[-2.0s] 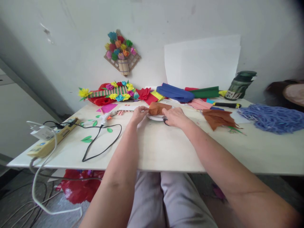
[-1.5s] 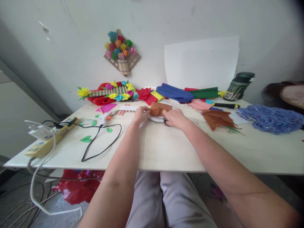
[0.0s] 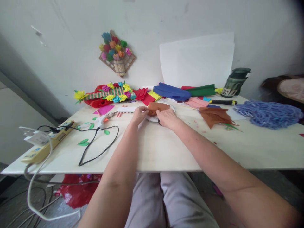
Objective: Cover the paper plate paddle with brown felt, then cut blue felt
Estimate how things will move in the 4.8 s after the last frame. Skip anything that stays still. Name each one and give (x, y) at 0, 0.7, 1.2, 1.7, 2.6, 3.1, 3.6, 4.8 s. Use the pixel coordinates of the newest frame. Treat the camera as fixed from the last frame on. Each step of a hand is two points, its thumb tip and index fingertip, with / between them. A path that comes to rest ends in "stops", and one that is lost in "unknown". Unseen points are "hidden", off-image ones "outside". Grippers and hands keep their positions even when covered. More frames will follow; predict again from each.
white paper plate paddle with brown felt cover: (157, 110) (159, 109) (161, 112) (161, 112) (161, 112) (161, 112) (161, 112) (159, 103)
black-handled scissors: (159, 121) (157, 121) (163, 120) (184, 110) (190, 117) stops
small brown felt scrap: hidden hidden (145, 101) (141, 100) (156, 106) hidden hidden hidden
left hand: (148, 111)/(149, 112) (149, 111)/(150, 111) (138, 105)/(138, 105) (135, 104)/(133, 106) (159, 109)/(157, 109) (145, 103)/(144, 107) unknown
right hand: (160, 119)/(158, 114) (158, 118)/(156, 114) (163, 125)/(164, 119) (182, 113)/(187, 110) (157, 111)/(153, 107) (182, 95)/(179, 97) (214, 98)/(217, 93) (168, 114)/(172, 108)

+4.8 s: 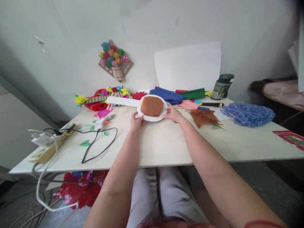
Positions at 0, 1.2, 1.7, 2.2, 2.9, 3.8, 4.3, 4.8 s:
white paper plate paddle with brown felt cover: (152, 107) (151, 104) (146, 105) (145, 105) (145, 106) (144, 106) (146, 107) (147, 109)
right hand: (162, 116)/(166, 110) (158, 113)/(165, 107) (163, 107)/(164, 107) (155, 114)/(156, 112) (155, 116)/(156, 114) (155, 113)/(155, 111) (156, 116)/(157, 111) (155, 117)/(156, 112)

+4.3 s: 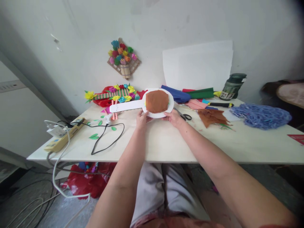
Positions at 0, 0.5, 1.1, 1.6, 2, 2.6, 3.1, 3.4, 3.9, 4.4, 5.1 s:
left hand: (149, 110)/(147, 110) (150, 111)/(147, 111) (149, 109)/(147, 110) (149, 110)/(147, 110) (152, 111)/(150, 109) (153, 113)/(151, 111) (154, 114)/(152, 112) stops
right hand: (163, 113)/(164, 108) (162, 114)/(163, 110) (163, 114)/(163, 109) (163, 114)/(164, 110) (165, 112)/(167, 108) (153, 113)/(154, 114) (153, 111)/(153, 114) (153, 110)/(153, 114) (153, 110)/(153, 114) (154, 110)/(153, 113) (155, 110)/(155, 113)

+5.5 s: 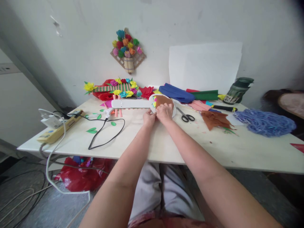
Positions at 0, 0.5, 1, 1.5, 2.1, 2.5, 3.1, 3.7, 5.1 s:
left hand: (157, 112)/(155, 109) (158, 111)/(156, 109) (158, 113)/(157, 109) (158, 112)/(156, 108) (157, 112)/(155, 108) (156, 112)/(155, 107) (156, 112)/(154, 108) (158, 115)/(158, 110) (152, 107)/(150, 108)

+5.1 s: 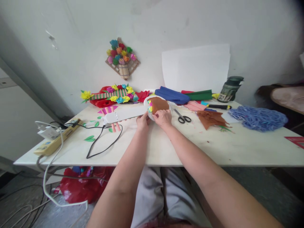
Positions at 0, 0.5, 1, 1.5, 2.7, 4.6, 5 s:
white paper plate paddle with brown felt cover: (156, 106) (157, 105) (155, 108) (158, 115) (156, 110) (151, 107) (150, 106)
right hand: (152, 114)/(155, 117) (154, 114)/(155, 115) (163, 106)/(162, 106) (171, 105)/(170, 108) (171, 105)/(169, 106) (162, 112)/(164, 111) (160, 114)/(161, 112)

